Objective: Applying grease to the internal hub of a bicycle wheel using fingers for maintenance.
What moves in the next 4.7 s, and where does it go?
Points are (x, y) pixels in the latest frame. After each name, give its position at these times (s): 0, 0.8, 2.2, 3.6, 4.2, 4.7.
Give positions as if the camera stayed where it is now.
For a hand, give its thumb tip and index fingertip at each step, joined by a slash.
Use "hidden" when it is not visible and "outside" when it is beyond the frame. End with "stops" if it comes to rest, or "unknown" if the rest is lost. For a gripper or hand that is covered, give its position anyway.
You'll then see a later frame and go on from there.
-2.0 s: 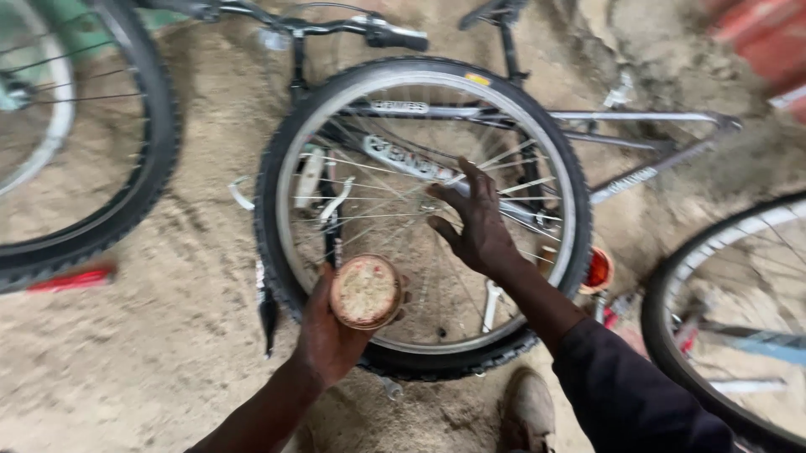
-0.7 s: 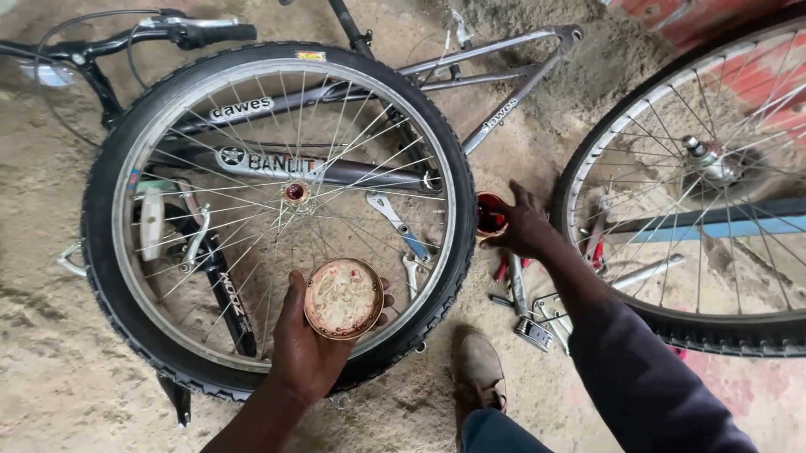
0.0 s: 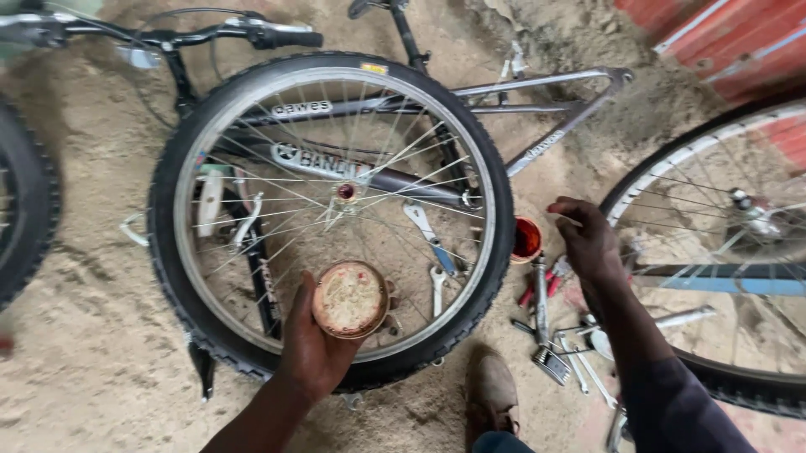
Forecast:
round grease-stained lid: (350, 299) (321, 309) (318, 303) (316, 282) (304, 293) (297, 292)
bicycle wheel with yellow tire label and open hub: (335, 211) (335, 211) (335, 211) (335, 211) (335, 211) (351, 216)
left hand: (301, 275)/(354, 266) (272, 290)/(333, 275) (267, 282)/(326, 268) (271, 274)/(326, 282) (258, 280)/(299, 260) (250, 282)/(294, 259)
right hand: (562, 224)/(555, 212) (383, 202)/(364, 186) (375, 208)/(360, 198) (305, 337)/(286, 285) (387, 202)/(400, 175) (399, 191)/(409, 169)

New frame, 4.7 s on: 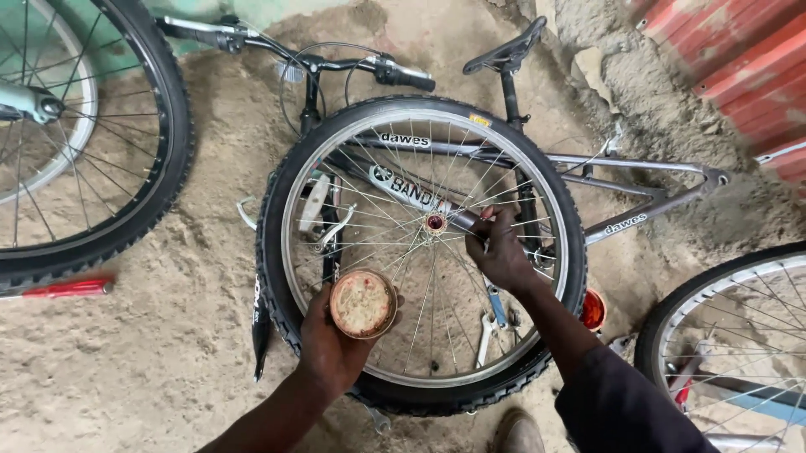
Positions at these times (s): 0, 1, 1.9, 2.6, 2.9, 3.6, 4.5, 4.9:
round grease-stained lid: (363, 305) (371, 292) (371, 306) (372, 314) (373, 316) (372, 317) (376, 327) (376, 315)
left hand: (327, 283)/(366, 272) (329, 273)/(376, 260) (334, 285)/(373, 274) (338, 292)/(376, 283) (338, 292)/(381, 285) (337, 293)/(378, 286) (345, 303)/(386, 297) (339, 290)/(383, 284)
right hand: (472, 235)/(487, 218) (452, 286)/(471, 274) (481, 281)/(486, 271) (477, 274)/(481, 268) (453, 263)/(451, 238) (446, 262)/(441, 240) stops

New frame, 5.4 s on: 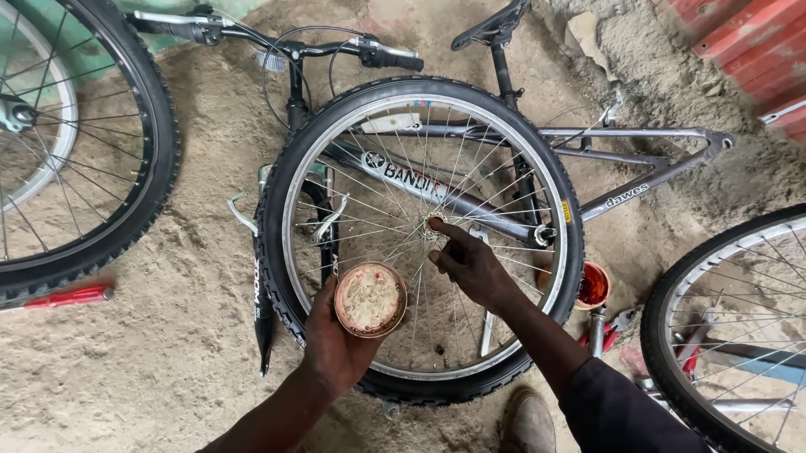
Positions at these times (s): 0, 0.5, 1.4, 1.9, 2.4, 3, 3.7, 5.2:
right hand: (432, 258)/(429, 224) (399, 323)/(387, 290) (447, 251)/(438, 232) (450, 241)/(440, 226) (449, 244)/(437, 227) (442, 255)/(437, 225) (444, 251)/(441, 226) (378, 369)/(366, 318)

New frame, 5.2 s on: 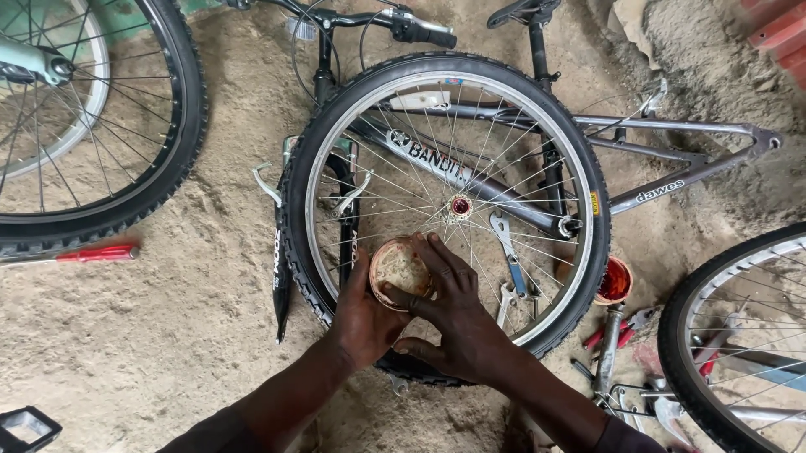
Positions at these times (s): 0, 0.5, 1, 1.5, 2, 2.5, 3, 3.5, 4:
round grease-stained lid: (402, 273) (402, 273) (375, 280) (363, 273) (325, 211) (340, 229) (383, 273) (392, 284) (399, 297)
bicycle wheel with yellow tire label and open hub: (450, 215) (450, 215) (450, 220) (472, 222) (477, 222) (483, 215) (464, 223) stops
left hand: (356, 250)/(411, 245) (353, 250)/(410, 250) (336, 262)/(380, 251) (323, 256)/(368, 243) (263, 201)/(313, 175) (282, 208)/(339, 190) (342, 253)/(387, 244) (352, 261)/(398, 256) (362, 273)/(405, 269)
right hand: (395, 351)/(386, 299) (403, 335)/(397, 289) (488, 217)/(512, 195) (522, 186)/(525, 186) (567, 199)/(544, 204) (528, 225)/(523, 228) (481, 255)/(495, 241) (477, 254)/(489, 221) (468, 249)/(471, 211)

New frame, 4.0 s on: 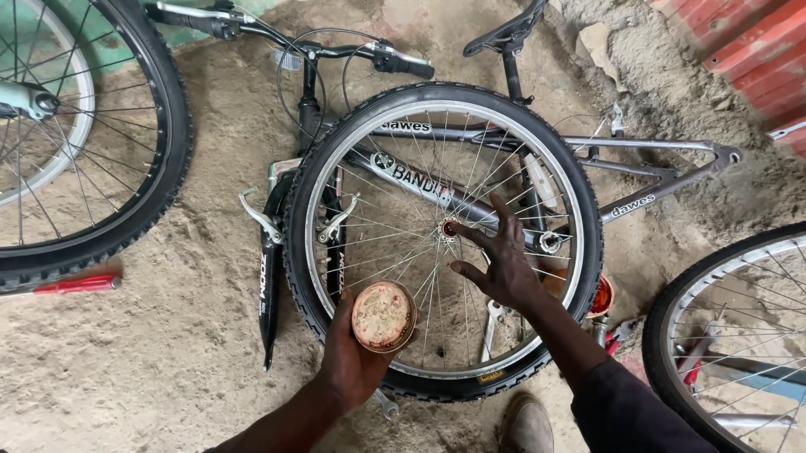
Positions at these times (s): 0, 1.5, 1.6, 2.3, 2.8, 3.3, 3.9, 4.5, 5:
round grease-stained lid: (383, 316) (387, 325) (387, 324) (386, 326) (385, 326) (385, 326) (384, 325) (355, 320) (351, 320)
left hand: (345, 293)/(388, 288) (348, 299)/(392, 296) (349, 299)/(391, 295) (349, 300)/(390, 296) (351, 302)/(389, 297) (349, 301)/(391, 297) (347, 301)/(391, 299) (317, 293)/(365, 289) (312, 294)/(361, 288)
right hand: (448, 266)/(449, 229) (443, 268)/(447, 232) (441, 268)/(446, 231) (439, 265)/(450, 234) (428, 272)/(441, 227) (438, 278)/(453, 245) (433, 272)/(446, 239) (445, 275)/(458, 248) (447, 278)/(456, 239)

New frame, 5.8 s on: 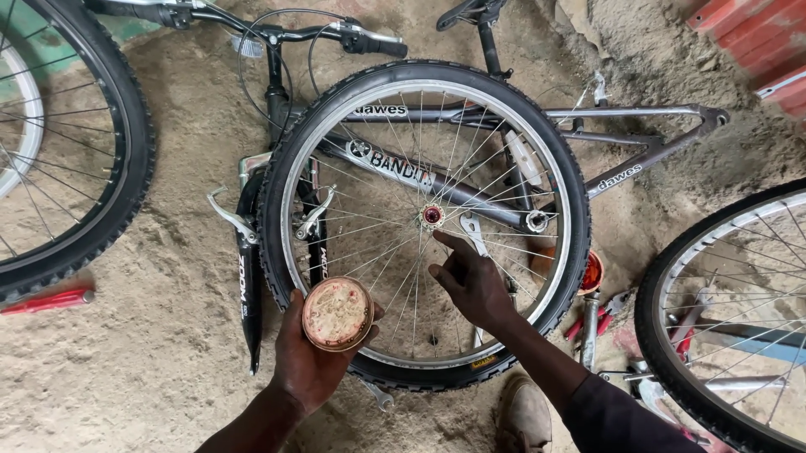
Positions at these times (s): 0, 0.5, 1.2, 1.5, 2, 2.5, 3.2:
round grease-stained lid: (338, 313) (338, 313) (238, 273) (296, 272) (392, 287) (501, 240) (762, 238)
left hand: (292, 292)/(347, 282) (292, 292)/(348, 281) (176, 270)/(239, 238) (247, 261)/(290, 243) (348, 264)/(392, 266) (389, 392)/(407, 354) (363, 305)/(359, 292)
right hand: (431, 271)/(437, 236) (434, 268)/(453, 225) (524, 210)/(575, 196) (450, 266)/(496, 227) (383, 331)/(416, 247) (479, 274)/(542, 218) (703, 246)/outside

